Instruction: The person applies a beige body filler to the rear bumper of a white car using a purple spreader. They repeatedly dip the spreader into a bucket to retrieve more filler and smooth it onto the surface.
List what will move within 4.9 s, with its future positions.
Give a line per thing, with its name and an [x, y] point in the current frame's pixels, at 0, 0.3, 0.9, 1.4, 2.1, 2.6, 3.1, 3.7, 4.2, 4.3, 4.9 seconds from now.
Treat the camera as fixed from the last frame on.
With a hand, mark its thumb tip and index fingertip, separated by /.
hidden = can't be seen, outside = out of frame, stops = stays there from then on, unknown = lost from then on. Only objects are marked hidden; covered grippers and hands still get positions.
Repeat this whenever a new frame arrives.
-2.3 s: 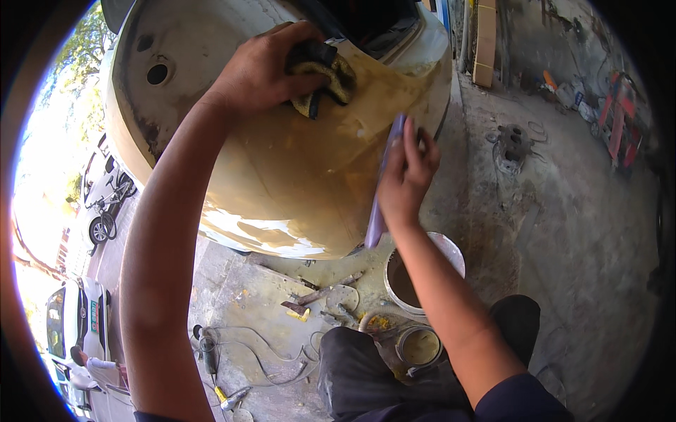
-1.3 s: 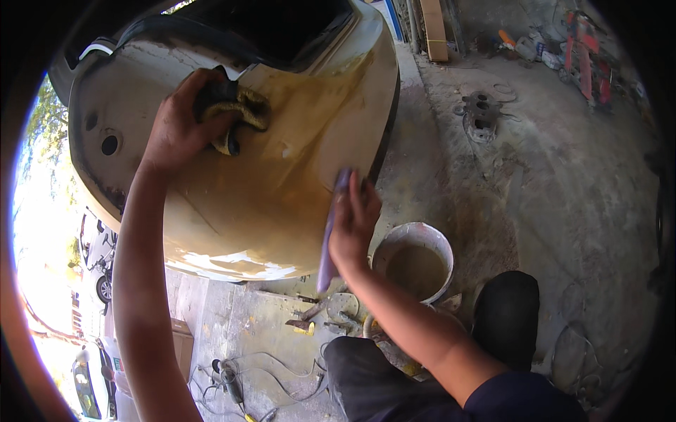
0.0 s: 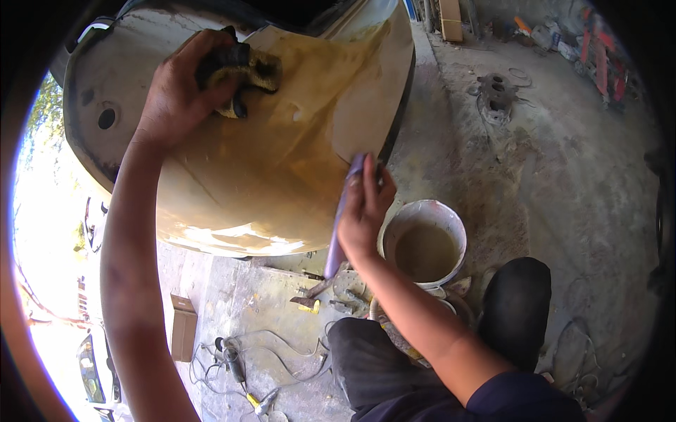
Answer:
purple sanding block (spreader): [342, 216] [343, 215] [369, 197] [364, 208] [370, 198] [357, 156] [345, 157] [359, 198] [369, 178] [368, 179] [340, 224]
yellow and black cloth: [243, 72] [242, 76] [251, 69] [252, 70] [257, 63] [253, 70] [249, 73] [251, 69] [245, 69] [243, 66] [244, 73]
left hand: [227, 78]/[227, 44] [229, 80]/[230, 43] [238, 82]/[236, 48] [240, 80]/[238, 45] [244, 74]/[242, 36] [240, 77]/[239, 42] [235, 75]/[237, 43] [244, 76]/[244, 41] [228, 70]/[233, 37] [226, 71]/[231, 37] [235, 69]/[237, 34]
right hand: [352, 183]/[366, 158] [360, 175]/[373, 151] [385, 164]/[394, 151] [383, 161]/[394, 146] [379, 145]/[389, 124] [362, 111]/[371, 84] [357, 123]/[365, 93] [372, 155]/[385, 134] [378, 152]/[390, 130] [375, 155]/[389, 132] [349, 185]/[359, 156]

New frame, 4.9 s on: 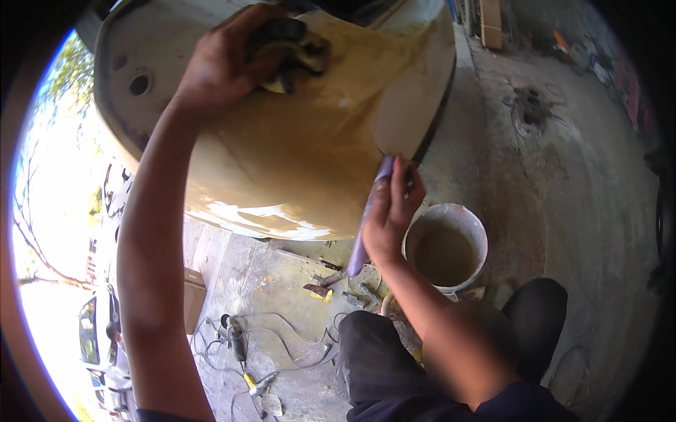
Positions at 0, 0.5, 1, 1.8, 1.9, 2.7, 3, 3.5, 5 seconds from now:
purple sanding block (spreader): [369, 216] [365, 85] [301, 78] [278, 50] [261, 61] [242, 72] [245, 62] [256, 57] [366, 65]
yellow and black cloth: [289, 53] [295, 30] [215, 72] [220, 80] [214, 84] [203, 94] [201, 86] [206, 87] [204, 129]
left hand: [280, 48]/[285, 13] [281, 32]/[274, 4] [203, 73]/[191, 50] [212, 81]/[210, 65] [207, 82]/[205, 67] [196, 86]/[193, 73] [195, 78]/[193, 66] [198, 81]/[195, 68] [221, 138]/[207, 114]
right hand: [382, 178]/[396, 150] [341, 89]/[315, 64] [287, 102]/[254, 90] [293, 80]/[246, 94] [280, 82]/[235, 104] [255, 106]/[223, 129] [258, 90]/[225, 118] [271, 89]/[234, 103] [354, 78]/[347, 37]

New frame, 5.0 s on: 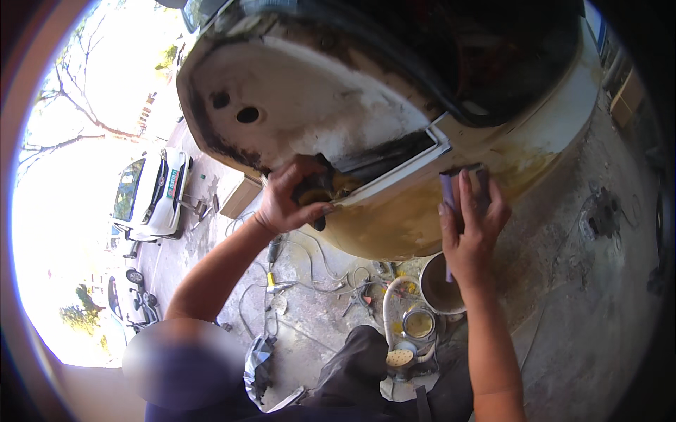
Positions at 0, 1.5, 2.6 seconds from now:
purple sanding block (spreader): [456, 211] [393, 220] [350, 223]
yellow and black cloth: [320, 188] [338, 157] [260, 158]
left hand: [332, 206]/[324, 167] [281, 140]/[285, 134] [280, 130]/[281, 139]
right hand: [445, 206]/[462, 172] [420, 204]/[449, 199] [389, 213]/[413, 207]

